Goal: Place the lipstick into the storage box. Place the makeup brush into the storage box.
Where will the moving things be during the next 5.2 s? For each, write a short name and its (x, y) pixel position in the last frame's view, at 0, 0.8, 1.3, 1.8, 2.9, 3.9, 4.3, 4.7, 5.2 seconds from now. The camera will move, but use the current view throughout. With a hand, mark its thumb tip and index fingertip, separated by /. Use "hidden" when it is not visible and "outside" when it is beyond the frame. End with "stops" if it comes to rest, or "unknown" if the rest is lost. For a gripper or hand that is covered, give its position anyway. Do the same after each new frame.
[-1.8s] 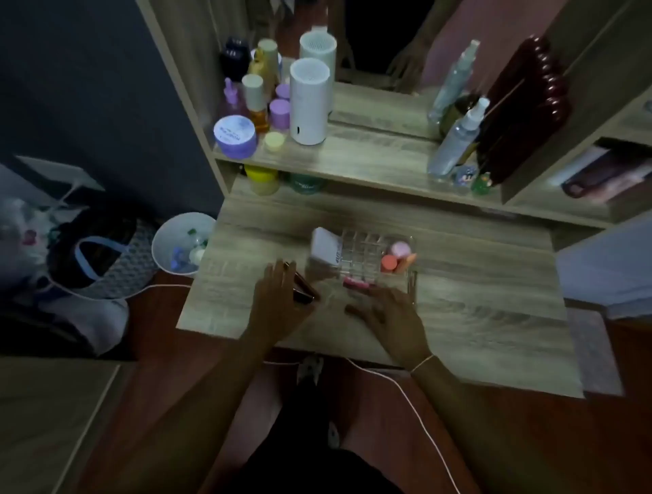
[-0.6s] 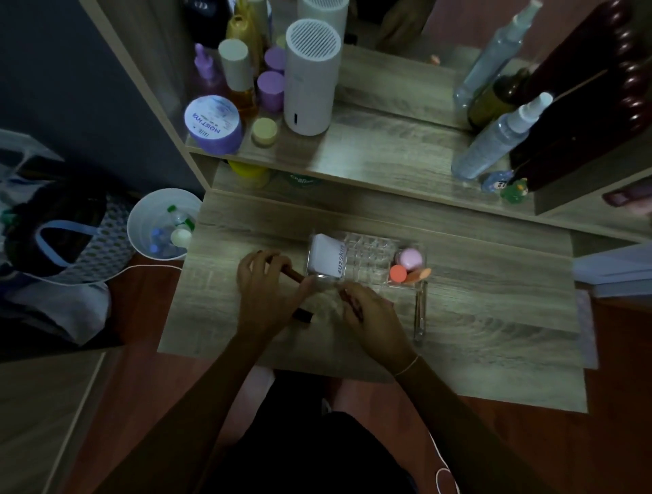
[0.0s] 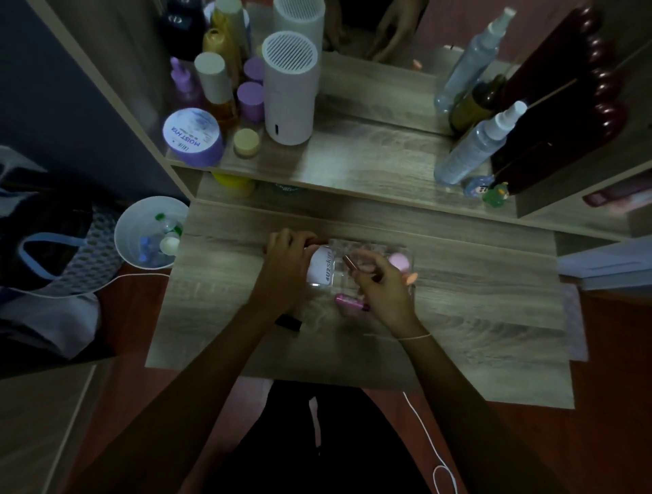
brown lipstick tube: (301, 260) (340, 239) (330, 240) (336, 235) (339, 244) stops
brown lipstick tube: (351, 264) (373, 251) (371, 251) (368, 249) stops
pink lipstick tube: (352, 301) (352, 301) (352, 301) (352, 301) (352, 301) (370, 308) (370, 309) (368, 301) (340, 255)
slim gold makeup brush: (412, 322) (412, 322) (412, 322) (412, 322) (412, 322) (412, 322) (424, 308) (452, 302) (429, 244)
left hand: (310, 279)/(311, 250) (339, 246)/(333, 232) (338, 249)/(338, 232) (340, 241)/(344, 223) (340, 251)/(343, 234) (369, 321)/(371, 303) (366, 324)/(367, 301) (373, 312)/(374, 295) (351, 263)/(345, 252)
right hand: (355, 269)/(354, 252) (380, 257)/(377, 248) (378, 252)/(381, 256) (361, 253)/(366, 248) (368, 254)/(367, 243) (417, 307)/(422, 307) (407, 317)/(418, 313) (430, 304)/(443, 302) (410, 247)/(424, 236)

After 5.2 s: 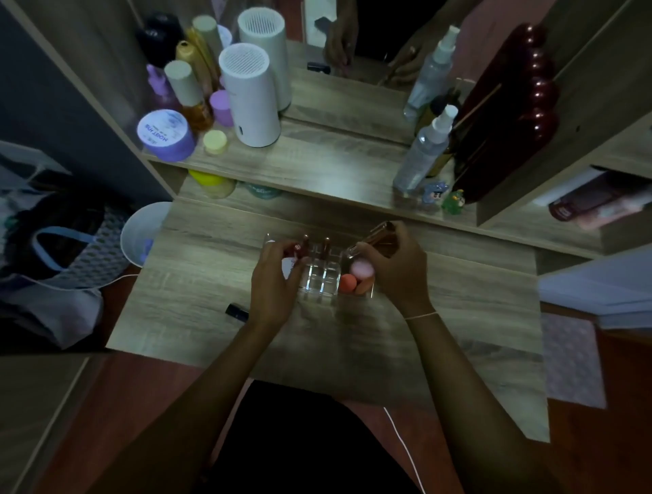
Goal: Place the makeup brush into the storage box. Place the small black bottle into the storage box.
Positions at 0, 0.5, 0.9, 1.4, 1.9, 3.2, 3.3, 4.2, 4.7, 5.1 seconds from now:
slim gold makeup brush: (368, 239) (344, 243) (337, 248) (336, 247) hidden (340, 247) stops
small black bottle: (238, 313) (238, 313) (238, 313) (238, 313) (238, 313) (297, 314) (309, 307) (317, 264) (317, 266) (312, 264)
left hand: (304, 259)/(298, 248) (304, 261)/(303, 253) (302, 267)/(303, 259) (303, 266)/(301, 256) (245, 265)/(244, 246) (260, 323)/(263, 290) (273, 328)/(278, 294) (290, 330)/(289, 294) (293, 333)/(290, 296) (292, 335)/(291, 295)
right hand: (360, 245)/(375, 236) (345, 254)/(347, 240) (343, 257)/(339, 245) (339, 254)/(340, 245) (325, 265)/(326, 241) (294, 322)/(303, 314) (307, 314)/(317, 303) (320, 276)/(318, 257) (326, 272)/(321, 254) (327, 273)/(322, 258)

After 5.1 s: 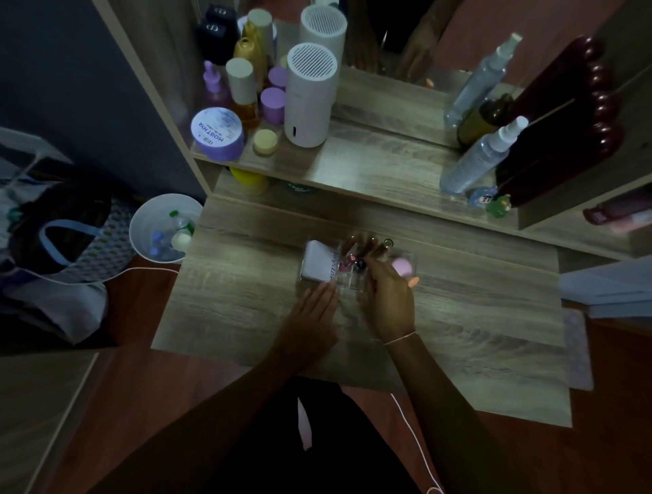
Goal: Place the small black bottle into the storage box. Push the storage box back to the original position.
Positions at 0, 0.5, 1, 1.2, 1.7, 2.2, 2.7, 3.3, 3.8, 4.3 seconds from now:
clear plastic storage box: (356, 268) (356, 268) (356, 268) (356, 268) (356, 268) (356, 268) (356, 268) (369, 271) (406, 277) (454, 283)
brown lipstick tube: (348, 244) (348, 244) (348, 244) (348, 244) (348, 244) (348, 244) (348, 244) (359, 247) (400, 252) (449, 260)
brown lipstick tube: (369, 245) (369, 245) (369, 245) (369, 245) (369, 245) (369, 245) (369, 245) (378, 249) (417, 255) (467, 264)
pink lipstick tube: (347, 262) (347, 262) (347, 262) (347, 262) (347, 262) (347, 262) (347, 262) (357, 263) (398, 268) (447, 277)
slim gold makeup brush: (382, 249) (382, 249) (382, 249) (382, 249) (382, 249) (382, 249) (382, 249) (390, 252) (430, 259) (480, 268)
small black bottle: (360, 265) (362, 265) (362, 265) (362, 265) (362, 265) (362, 265) (362, 265) (372, 266) (413, 271) (464, 280)
left hand: (337, 333)/(334, 294) (356, 317)/(353, 283) (358, 300)/(355, 265) (358, 301)/(354, 265) (357, 300)/(354, 264) (332, 298)/(317, 261) (316, 304)/(295, 276) (322, 304)/(305, 279) (352, 310)/(346, 276) (398, 315)/(392, 283)
right hand: (375, 274)/(368, 258) (374, 276)/(373, 250) (373, 275)/(381, 241) (372, 275)/(380, 239) (374, 274)/(381, 241) (398, 300)/(398, 282) (376, 321)/(405, 300) (386, 320)/(411, 299) (419, 325)/(447, 308) (464, 330)/(493, 315)

